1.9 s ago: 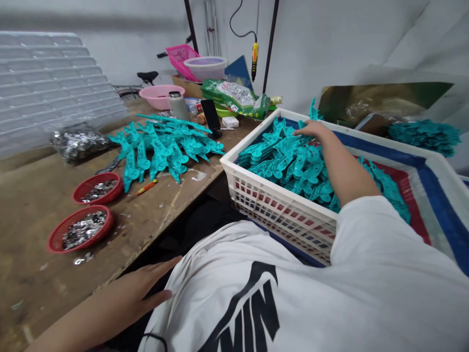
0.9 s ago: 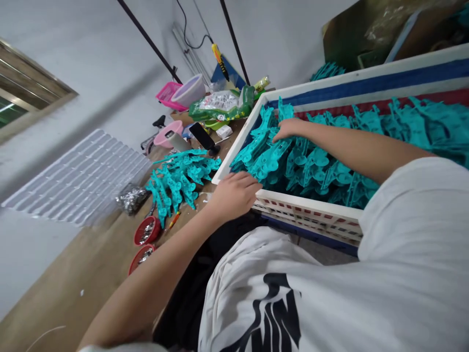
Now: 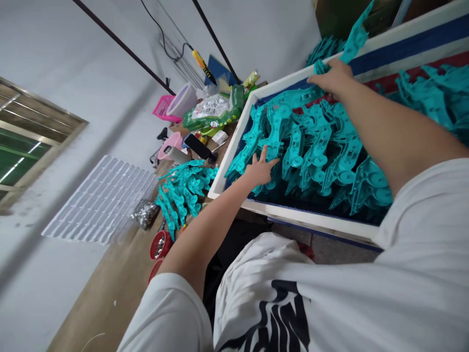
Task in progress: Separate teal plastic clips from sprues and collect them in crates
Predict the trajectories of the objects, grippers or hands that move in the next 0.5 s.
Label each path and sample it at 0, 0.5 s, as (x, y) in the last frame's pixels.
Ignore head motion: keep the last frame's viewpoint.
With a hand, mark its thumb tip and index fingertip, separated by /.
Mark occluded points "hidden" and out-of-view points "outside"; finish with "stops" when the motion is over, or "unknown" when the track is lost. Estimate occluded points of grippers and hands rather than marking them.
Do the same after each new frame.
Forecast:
teal plastic part: (341, 57) (328, 59)

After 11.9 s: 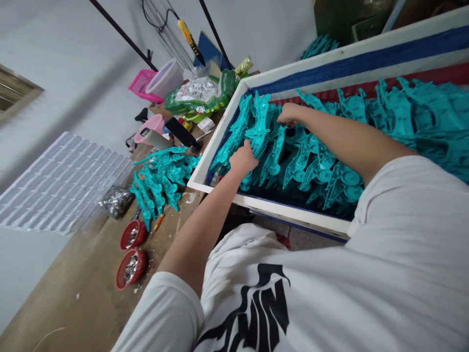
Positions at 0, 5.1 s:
left hand: (254, 160)/(249, 148) (268, 166)/(276, 156)

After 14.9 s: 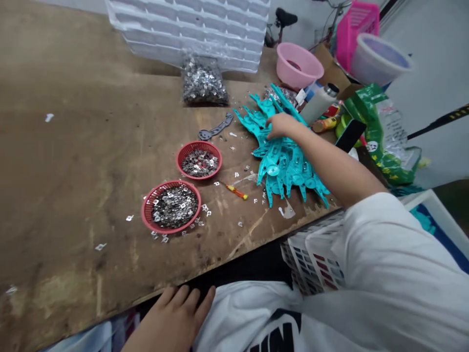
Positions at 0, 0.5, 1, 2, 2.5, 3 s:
bunch of teal plastic parts: (268, 132) (264, 143) (259, 132) (280, 105) (293, 110) (303, 95)
left hand: (183, 314)/(214, 288) (186, 319)/(219, 292) (178, 319)/(217, 289) (189, 316)/(223, 290) (234, 236)/(245, 229) (251, 155)/(244, 140)
right hand: (264, 140)/(265, 128) (257, 165)/(253, 145) (250, 150)/(248, 133) (263, 127)/(265, 98) (279, 140)/(279, 112) (301, 152)/(304, 123)

